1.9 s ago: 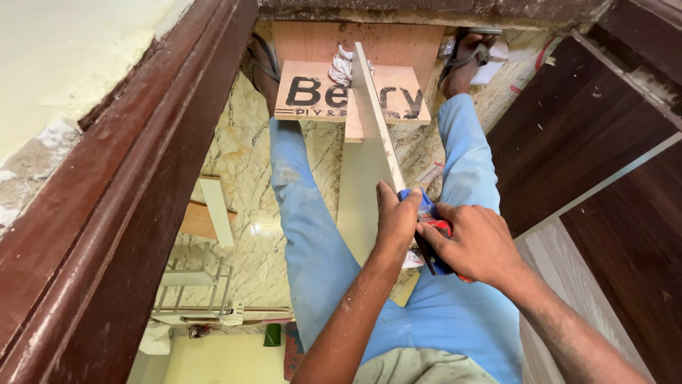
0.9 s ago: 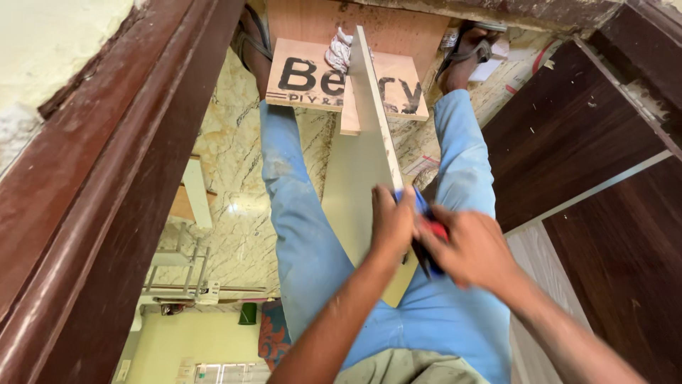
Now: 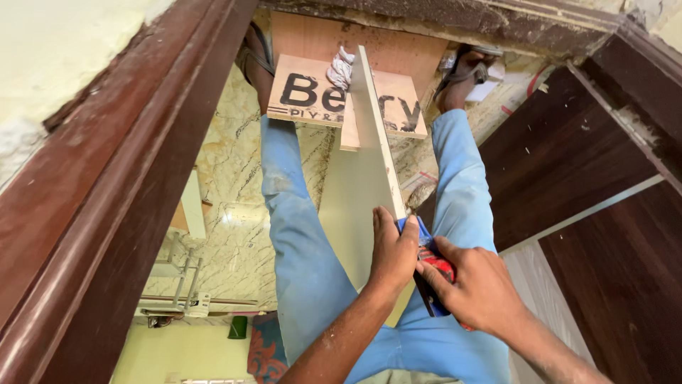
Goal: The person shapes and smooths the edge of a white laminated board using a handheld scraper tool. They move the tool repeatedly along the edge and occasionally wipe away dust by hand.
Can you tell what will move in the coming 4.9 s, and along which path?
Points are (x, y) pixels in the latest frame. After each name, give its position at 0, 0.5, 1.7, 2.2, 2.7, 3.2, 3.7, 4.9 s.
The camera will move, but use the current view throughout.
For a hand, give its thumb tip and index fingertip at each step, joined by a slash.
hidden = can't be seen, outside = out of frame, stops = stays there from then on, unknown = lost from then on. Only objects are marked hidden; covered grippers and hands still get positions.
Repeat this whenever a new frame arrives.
blue and red hand plane: (432, 262) (433, 254) (424, 213) (423, 220) (423, 228) (426, 242) (427, 251) (410, 184)
left hand: (411, 204)/(389, 195) (413, 202)/(382, 193) (411, 173)/(400, 179) (408, 181)/(397, 185) (404, 191)/(393, 193) (408, 201)/(395, 199) (404, 204)/(387, 201) (399, 147)/(394, 160)
right hand: (418, 251)/(431, 229) (425, 252)/(437, 232) (416, 206)/(425, 219) (413, 215)/(426, 227) (415, 225)/(427, 235) (418, 241)/(429, 247) (416, 251)/(427, 245) (400, 179)/(415, 185)

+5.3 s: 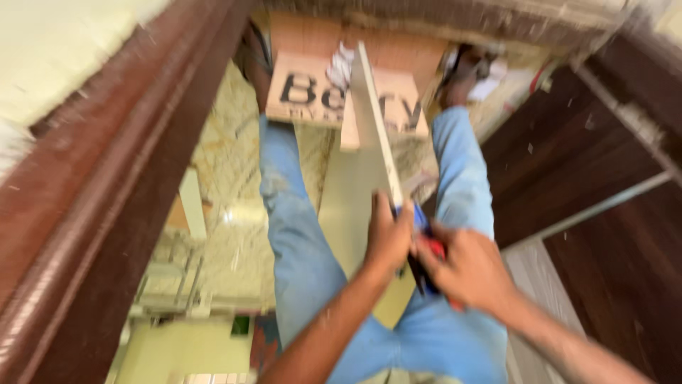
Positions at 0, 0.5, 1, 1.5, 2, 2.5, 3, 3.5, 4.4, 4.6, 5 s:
blue and red hand plane: (426, 246) (416, 190) (399, 117) (401, 134) (413, 176) (419, 204) (395, 105) (398, 109) (399, 97) (418, 162) (427, 202)
left hand: (406, 193)/(383, 183) (398, 160)/(387, 152) (388, 90)/(388, 111) (387, 106)/(388, 114) (395, 150)/(382, 142) (400, 156)/(383, 144) (383, 81)/(381, 80) (385, 83)/(380, 81) (386, 69)/(382, 72) (398, 136)/(377, 121) (402, 161)/(372, 146)
right hand: (416, 238)/(426, 239) (403, 186)/(421, 191) (387, 110)/(412, 123) (390, 129)/(404, 133) (400, 175)/(416, 176) (406, 199)/(420, 191) (381, 95)/(403, 102) (382, 99)/(406, 106) (384, 89)/(404, 93) (405, 160)/(412, 144) (416, 204)/(431, 174)

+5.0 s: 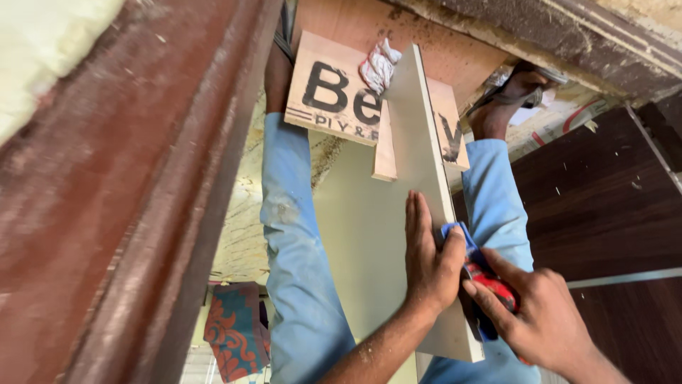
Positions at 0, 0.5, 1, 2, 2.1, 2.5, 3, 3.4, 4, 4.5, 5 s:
blue and red hand plane: (476, 282) (476, 282) (459, 242) (442, 257) (447, 290) (431, 117) (445, 174) (449, 286) (442, 252) (440, 129) (437, 183)
left hand: (455, 227)/(414, 194) (456, 231)/(418, 196) (437, 173)/(411, 156) (434, 229)/(410, 201) (433, 252)/(409, 220) (423, 105)/(429, 118) (435, 151)/(432, 142) (432, 245)/(410, 219) (427, 221)/(407, 198) (427, 110)/(429, 112) (423, 157)/(406, 138)
right hand: (467, 286)/(483, 247) (461, 284)/(482, 249) (451, 243)/(466, 217) (443, 265)/(453, 248) (447, 288)/(460, 274) (433, 109)/(455, 123) (454, 172)/(459, 193) (450, 280)/(461, 262) (446, 256)/(452, 250) (440, 127)/(461, 146) (439, 184)/(452, 197)

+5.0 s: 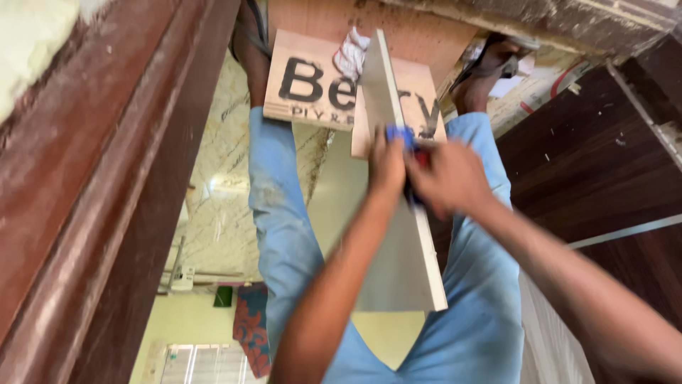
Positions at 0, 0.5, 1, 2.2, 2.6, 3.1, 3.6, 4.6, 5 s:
blue and red hand plane: (411, 159) (437, 263) (431, 223) (416, 149) (436, 281) (405, 139) (425, 181) (403, 115) (421, 248)
left hand: (397, 137)/(381, 122) (417, 232)/(389, 208) (414, 192)/(388, 170) (405, 120)/(398, 112) (412, 246)/(390, 222) (393, 116)/(392, 113) (406, 152)/(398, 137) (394, 93)/(400, 93) (400, 219)/(385, 200)
right hand: (405, 159)/(423, 169) (434, 269)/(447, 244) (429, 222)/(438, 227) (415, 142)/(433, 155) (434, 285)/(446, 268) (402, 132)/(422, 146) (423, 178)/(435, 200) (396, 112)/(425, 127) (414, 249)/(432, 249)

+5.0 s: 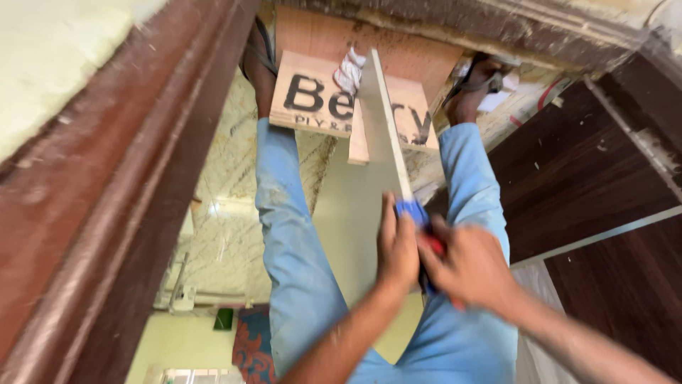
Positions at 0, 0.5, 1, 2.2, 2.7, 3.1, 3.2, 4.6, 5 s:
blue and red hand plane: (424, 242) (423, 218) (409, 110) (422, 177) (420, 228) (405, 100) (407, 129) (410, 177) (411, 148)
left hand: (403, 215)/(389, 196) (404, 191)/(391, 172) (397, 86)/(405, 84) (404, 149)/(408, 142) (399, 207)/(384, 189) (394, 87)/(399, 93) (393, 114)/(399, 109) (392, 157)/(393, 153) (392, 119)/(390, 112)
right hand: (417, 243)/(434, 242) (417, 219)/(438, 228) (398, 112)/(427, 126) (421, 175)/(436, 193) (417, 232)/(432, 228) (400, 96)/(423, 112) (403, 123)/(423, 141) (408, 172)/(425, 189) (411, 143)/(432, 163)

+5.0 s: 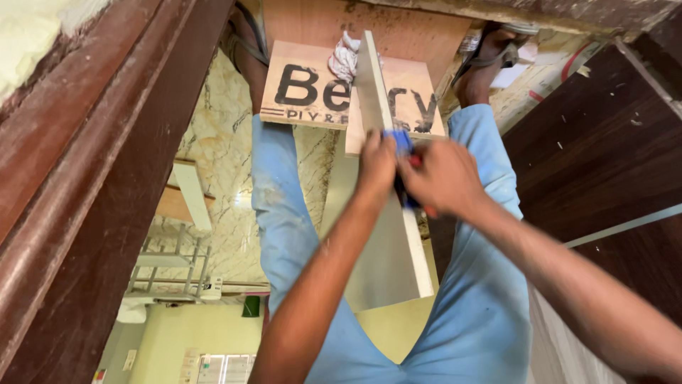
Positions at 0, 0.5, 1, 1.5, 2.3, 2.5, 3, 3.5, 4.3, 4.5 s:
blue and red hand plane: (406, 164) (426, 259) (407, 126) (522, 117) (520, 139) (494, 140) (460, 136) (579, 162) (479, 191) (469, 191)
left hand: (387, 136)/(386, 129) (400, 221)/(385, 204) (370, 120)/(367, 111) (419, 256)/(425, 232) (406, 161)/(390, 139) (502, 124)/(493, 113) (472, 146)/(478, 126) (575, 211)/(538, 143) (468, 116)/(479, 120) (435, 125)/(447, 125)
right hand: (402, 161)/(425, 179) (417, 263)/(431, 252) (401, 118)/(420, 138) (534, 98)/(529, 126) (541, 134)/(514, 150) (496, 146)/(499, 113) (556, 147)/(565, 125) (582, 195)/(519, 139) (462, 220)/(478, 201) (448, 215)/(468, 193)

